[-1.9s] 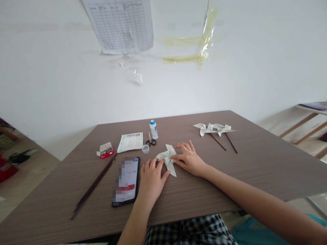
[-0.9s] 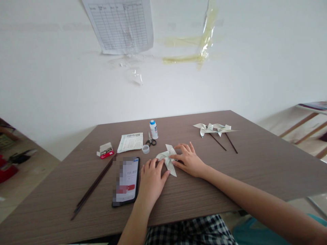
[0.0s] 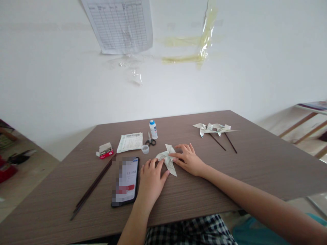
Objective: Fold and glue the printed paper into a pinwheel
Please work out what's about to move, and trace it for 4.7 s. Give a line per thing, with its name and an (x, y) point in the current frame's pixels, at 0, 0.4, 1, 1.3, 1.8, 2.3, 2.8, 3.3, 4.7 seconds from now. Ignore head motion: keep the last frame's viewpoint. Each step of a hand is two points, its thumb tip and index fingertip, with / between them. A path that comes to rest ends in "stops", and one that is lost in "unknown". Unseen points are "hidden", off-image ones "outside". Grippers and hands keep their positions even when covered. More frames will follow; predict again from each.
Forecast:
left hand: (163, 170)/(164, 160) (163, 170)/(164, 160) (162, 170)/(163, 160) (162, 170)/(163, 160) (163, 170)/(164, 160) (163, 170)/(163, 160) (163, 170)/(164, 160) (163, 170)/(164, 160) (114, 147)/(117, 147)
right hand: (171, 159)/(167, 155) (170, 162)/(167, 157) (171, 159)/(166, 156) (171, 159)/(166, 154) (171, 160)/(170, 159) (173, 155)/(169, 155) (171, 161)/(167, 157) (175, 153)/(169, 150) (184, 151)/(179, 149)

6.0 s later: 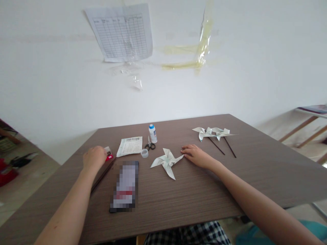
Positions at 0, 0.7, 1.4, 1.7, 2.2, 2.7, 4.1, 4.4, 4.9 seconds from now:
small metal thumbtack: hidden hidden hidden (170, 159) (174, 162) hidden (178, 166) (177, 164) (177, 164)
left hand: (102, 153)/(103, 157) (107, 152)/(109, 154) (151, 152)/(154, 155) (168, 158)/(171, 160) (169, 159)/(172, 161) (166, 159)/(169, 161) (156, 158)/(160, 159) (141, 156)/(145, 159) (105, 154)/(110, 156)
right hand: (184, 155)/(178, 154) (184, 156)/(179, 155) (180, 152)/(178, 154) (173, 159)/(173, 159) (171, 161)/(173, 162) (173, 161)/(174, 164) (177, 170)/(179, 170) (176, 166)/(178, 167) (175, 168)/(178, 168)

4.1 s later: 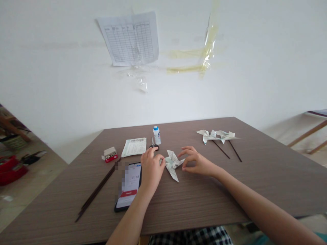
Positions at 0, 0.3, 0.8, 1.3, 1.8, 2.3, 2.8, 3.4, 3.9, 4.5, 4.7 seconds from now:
folded printed paper pinwheel: (172, 163) (172, 163) (172, 163) (172, 163) (172, 163) (174, 164) (174, 163) (176, 160) (176, 158) stops
left hand: (160, 159)/(164, 160) (146, 157)/(149, 160) (111, 153)/(116, 156) (111, 153)/(118, 157) (148, 156)/(152, 153) (169, 160)/(168, 158) (168, 160)/(168, 160) (168, 158)/(170, 157) (168, 156)/(169, 155) (171, 155)/(172, 154) (171, 156)/(173, 155)
right hand: (181, 171)/(183, 172) (181, 168)/(182, 168) (179, 169)/(182, 170) (179, 168)/(181, 169) (182, 163)/(182, 164) (184, 161)/(183, 162) (184, 160)/(182, 160) (181, 158)/(180, 159) (181, 156)/(183, 156) (179, 158)/(180, 159) (179, 158)/(181, 159)

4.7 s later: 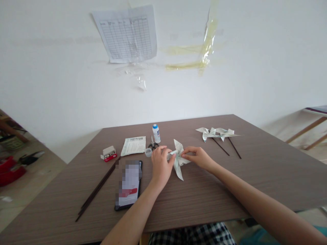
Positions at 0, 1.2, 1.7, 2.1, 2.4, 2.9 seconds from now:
left hand: (171, 154)/(172, 153) (174, 158)/(175, 158) (175, 159)/(177, 161) (176, 159)/(178, 160) (178, 161)/(178, 161) (178, 162)/(178, 161)
right hand: (178, 156)/(180, 157) (178, 159)/(180, 161) (178, 159)/(180, 161) (179, 159)/(183, 155) (178, 159)/(181, 150) (181, 161)/(179, 150)

